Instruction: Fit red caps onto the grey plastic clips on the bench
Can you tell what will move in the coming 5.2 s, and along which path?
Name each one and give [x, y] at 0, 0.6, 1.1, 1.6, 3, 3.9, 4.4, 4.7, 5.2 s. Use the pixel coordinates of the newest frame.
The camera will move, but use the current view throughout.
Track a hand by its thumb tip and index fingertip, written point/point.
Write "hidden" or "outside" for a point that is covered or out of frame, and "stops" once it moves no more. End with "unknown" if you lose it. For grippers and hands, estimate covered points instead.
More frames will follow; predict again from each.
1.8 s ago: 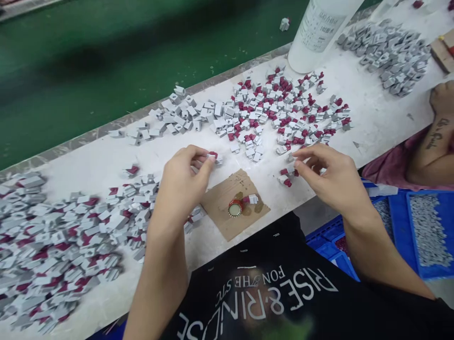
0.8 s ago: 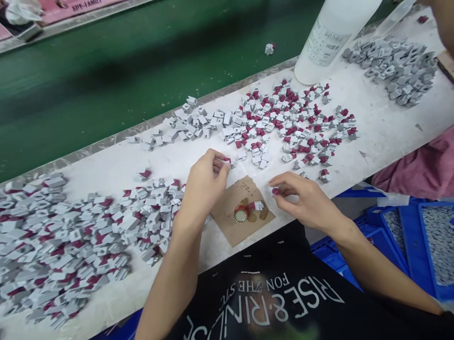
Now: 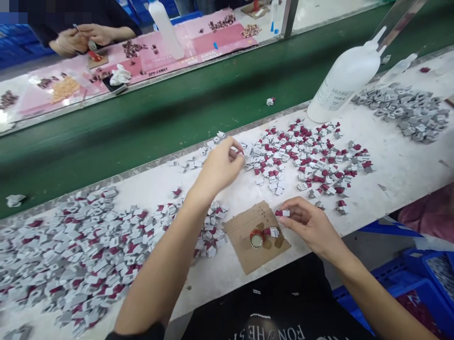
assembled grey and red clip: [241, 154] [231, 97] [185, 120] [116, 154] stops
grey clip with red cap: [283, 213] [280, 211] [278, 199] [300, 195] [277, 190] [270, 234] [266, 236] [280, 204] [277, 200]
grey clip with red cap: [270, 101] [270, 101] [270, 101] [261, 106] hidden hidden hidden hidden hidden
plain grey clip: hidden hidden hidden hidden hidden [237, 193] [239, 201] [252, 198] [264, 202]
left hand: [240, 161]/[243, 154] [222, 118]/[221, 114] [223, 115]/[224, 111] [253, 122]/[254, 120] [218, 165]/[219, 162] [243, 197]/[239, 190] [245, 203]/[245, 196] [258, 204]/[255, 196] [272, 207]/[270, 199]
right hand: [277, 216]/[279, 212] [278, 212]/[276, 210] [277, 198]/[271, 199] [299, 199]/[294, 193] [276, 193]/[273, 186] [277, 235]/[272, 240] [274, 239]/[269, 244] [282, 207]/[285, 205] [281, 201]/[282, 201]

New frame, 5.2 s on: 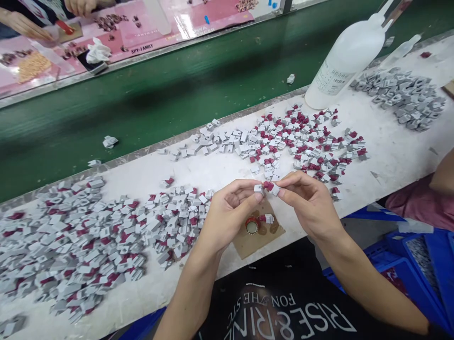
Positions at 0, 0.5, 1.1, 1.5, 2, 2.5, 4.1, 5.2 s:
grey clip with red cap: [271, 188] [265, 196] [238, 132] [222, 108] [207, 115] stops
plain grey clip: hidden hidden hidden hidden hidden hidden [21, 154] [268, 191]
grey clip with red cap: hidden hidden hidden hidden hidden hidden [245, 140] [297, 176]
left hand: [266, 194]/[264, 186] [271, 199]/[269, 193] [240, 129]/[241, 129] [217, 109]/[217, 106] [194, 146]/[190, 136] [143, 193]/[144, 196] [64, 155]/[41, 151] [282, 199]/[272, 188]
right hand: [275, 188]/[277, 188] [270, 196]/[271, 197] [285, 169]/[281, 168] [298, 185]/[293, 188] unknown

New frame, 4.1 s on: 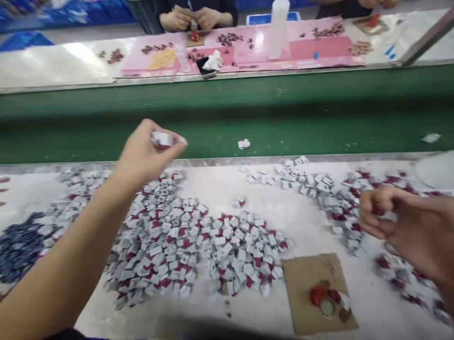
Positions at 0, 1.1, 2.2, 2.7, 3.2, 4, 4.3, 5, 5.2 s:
plain grey clip: [162, 140] [426, 304] [393, 274] hidden hidden hidden hidden hidden hidden
grey clip with red cap: [383, 212] [443, 284] [375, 259] [219, 148] [204, 146] [185, 161] stops
grey clip with red cap: [431, 138] [431, 138] [431, 138] [431, 138] [356, 140] [403, 202] [450, 296] outside outside
plain grey clip: hidden hidden hidden hidden hidden [341, 243] [368, 259] [332, 271] [326, 275]
left hand: [184, 149]/[173, 141] outside/[421, 296] [432, 302]/[389, 272] [263, 147]/[255, 147] [268, 144]/[254, 160] [360, 250]/[352, 240] [390, 269]/[377, 256] [346, 282]/[341, 261] [330, 281]/[334, 267]
right hand: [400, 211]/[388, 235] outside [407, 287]/[393, 272] [398, 253]/[378, 247] [355, 141]/[355, 139] [378, 207]/[372, 193] [401, 286]/[383, 263] [379, 326]/[372, 310] [367, 331]/[358, 319]

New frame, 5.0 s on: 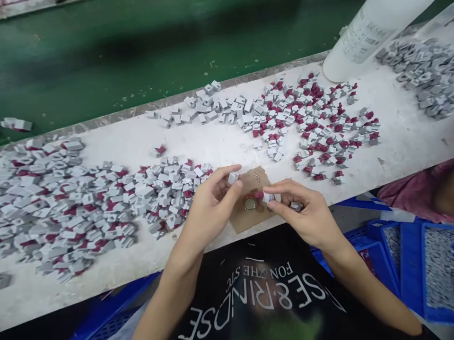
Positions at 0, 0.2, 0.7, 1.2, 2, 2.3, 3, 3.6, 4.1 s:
grey clip with red cap: [264, 195] [250, 212] [245, 219] [264, 201] [270, 186] [271, 186] [247, 108] [176, 64] [161, 68]
plain grey clip: [233, 178] [230, 183] [231, 186] [243, 178] [263, 176] [262, 182] hidden hidden hidden
left hand: [242, 180]/[244, 169] [232, 186]/[238, 175] [237, 189]/[236, 182] [252, 183]/[246, 176] [269, 182]/[269, 176] [273, 188]/[273, 181] [249, 119]/[246, 119] [185, 69]/[164, 61] [160, 70]/[127, 53]
right hand: [267, 201]/[261, 192] [265, 209]/[256, 204] [265, 210]/[259, 207] [278, 191]/[279, 187] [279, 180]/[278, 178] [274, 186]/[272, 183] [288, 145]/[281, 149] [275, 116]/[267, 104] [292, 129]/[285, 117]

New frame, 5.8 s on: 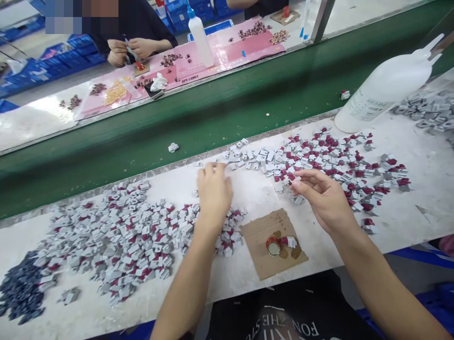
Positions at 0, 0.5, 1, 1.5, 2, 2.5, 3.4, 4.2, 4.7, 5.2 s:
grey clip with red cap: [294, 178] [296, 191] [286, 245] [284, 247] [299, 224] [296, 211] [291, 217] [241, 190] [194, 165] [194, 165]
plain grey clip: hidden hidden hidden [251, 190] [266, 207] [281, 211] [285, 215] hidden hidden hidden
grey clip with red cap: [345, 94] [345, 94] [345, 94] [345, 94] [345, 94] [345, 94] [345, 94] [345, 94] [267, 123] [259, 134]
left hand: [227, 178]/[231, 166] [218, 170]/[223, 165] [226, 172]/[230, 170] [249, 191]/[253, 191] [271, 209]/[267, 206] [288, 217]/[286, 210] [293, 221]/[293, 216] unknown
right hand: [291, 180]/[293, 176] [294, 196]/[298, 188] [291, 249]/[286, 251] [289, 251]/[284, 256] [299, 230]/[301, 221] [297, 218]/[300, 212] [293, 223]/[294, 217] [314, 206]/[308, 208] [314, 184]/[311, 184] [314, 188]/[311, 186]

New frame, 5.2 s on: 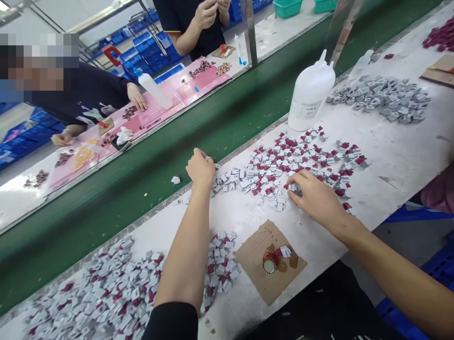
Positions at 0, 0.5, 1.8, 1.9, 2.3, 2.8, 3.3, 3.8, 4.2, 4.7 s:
brown cardboard square: [270, 262] [270, 262] [273, 257] [273, 256] [265, 232] [256, 236] stops
red metal bottle cap: [269, 264] [269, 264] [271, 264] [272, 261] [263, 237] [260, 235] stops
glue-stained grey clip with red cap: [283, 252] [283, 252] [284, 252] [285, 250] [277, 229] hidden hidden hidden hidden hidden
grey clip with red cap: [215, 165] [260, 194] [296, 228] [297, 228] [282, 219] [271, 228] [265, 234] [266, 236] [265, 236] [271, 226]
plain grey clip: hidden hidden hidden hidden hidden hidden hidden [202, 207] [224, 221] [236, 226]
left hand: [209, 162]/[208, 156] [260, 194]/[257, 194] [269, 282]/[264, 259] [271, 281]/[265, 259] [263, 258]/[258, 237] [269, 243]/[254, 218] [258, 236]/[262, 230] [203, 210]/[205, 206] [229, 222]/[225, 215] [240, 228]/[240, 223]
right hand: [292, 191]/[289, 189] [264, 188]/[265, 190] [292, 234]/[295, 226] [294, 232]/[296, 225] [282, 221]/[284, 216] [271, 223]/[271, 223] [263, 240]/[265, 233] [268, 238]/[268, 235] [264, 237]/[266, 236] [267, 230]/[270, 227]

